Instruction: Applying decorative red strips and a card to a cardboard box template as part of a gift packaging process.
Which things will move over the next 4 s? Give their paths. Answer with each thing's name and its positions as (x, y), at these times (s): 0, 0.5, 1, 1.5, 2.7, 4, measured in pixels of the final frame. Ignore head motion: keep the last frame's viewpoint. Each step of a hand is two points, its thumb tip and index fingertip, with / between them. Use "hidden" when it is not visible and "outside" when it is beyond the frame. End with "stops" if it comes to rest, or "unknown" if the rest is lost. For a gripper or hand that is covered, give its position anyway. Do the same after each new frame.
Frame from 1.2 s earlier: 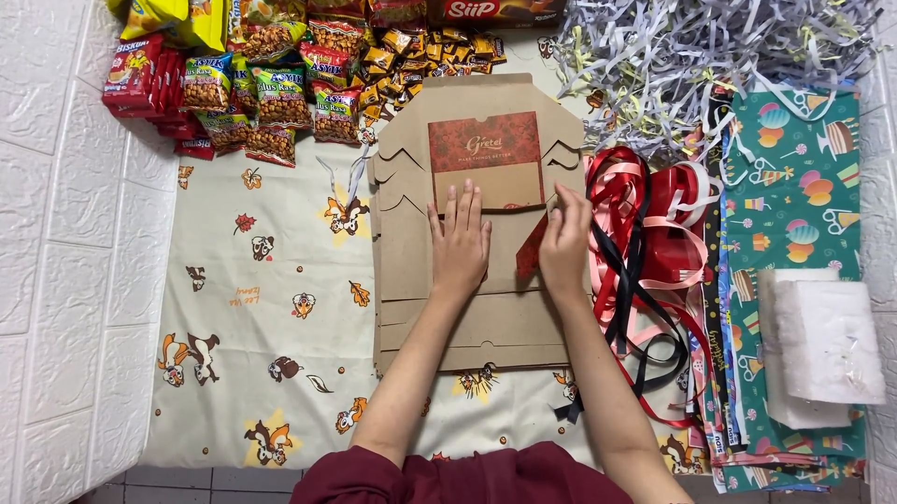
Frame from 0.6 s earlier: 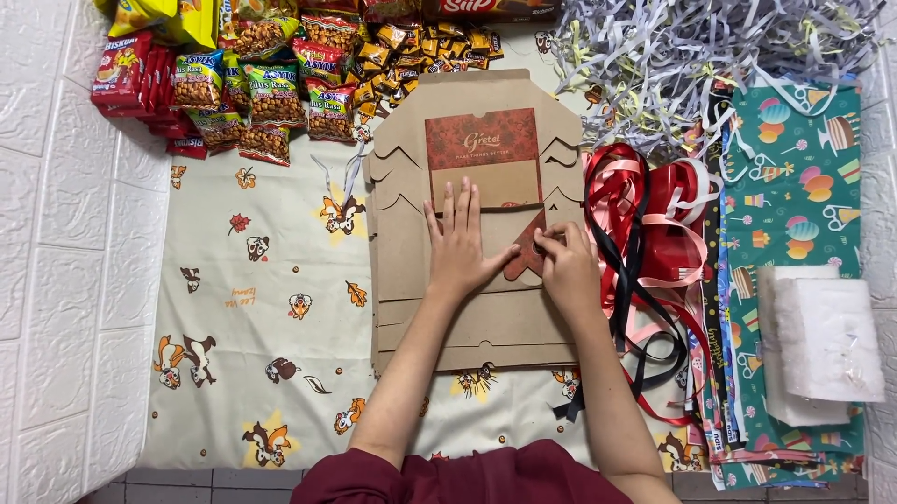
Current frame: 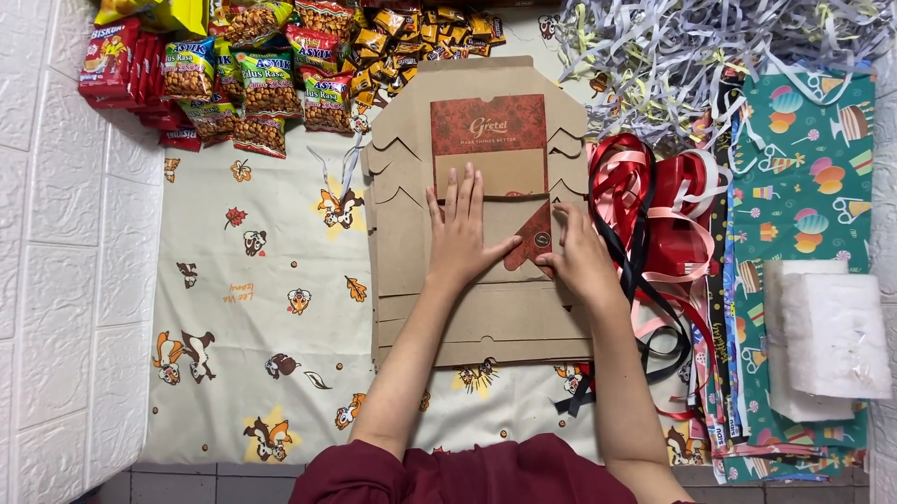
left hand: (521, 239)/(480, 174) (521, 239)/(481, 175) (519, 238)/(482, 177) (516, 239)/(489, 198) (446, 222)/(469, 206) (470, 230)/(470, 199)
right hand: (536, 264)/(558, 207) (542, 277)/(552, 218) (540, 270)/(543, 223) (530, 227)/(507, 197) (510, 229)/(480, 202) (549, 224)/(527, 195)

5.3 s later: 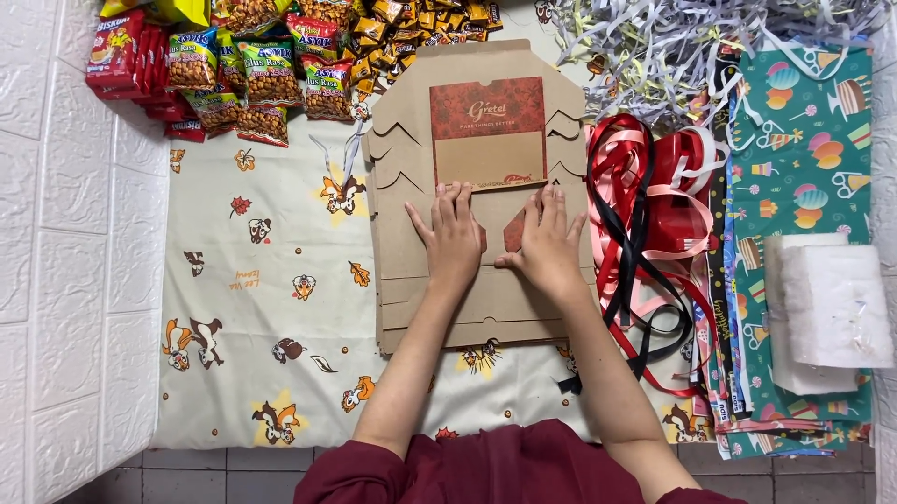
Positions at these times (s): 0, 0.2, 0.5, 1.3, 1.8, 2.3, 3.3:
left hand: (467, 216)/(466, 186) (468, 215)/(467, 185) (470, 215)/(468, 183) (469, 216)/(472, 182) (473, 221)/(482, 186) (483, 217)/(484, 181) (476, 215)/(449, 176)
right hand: (494, 263)/(531, 197) (494, 263)/(532, 199) (497, 262)/(530, 201) (538, 252)/(532, 204) (515, 223)/(497, 181) (530, 219)/(500, 183) (545, 226)/(541, 182)

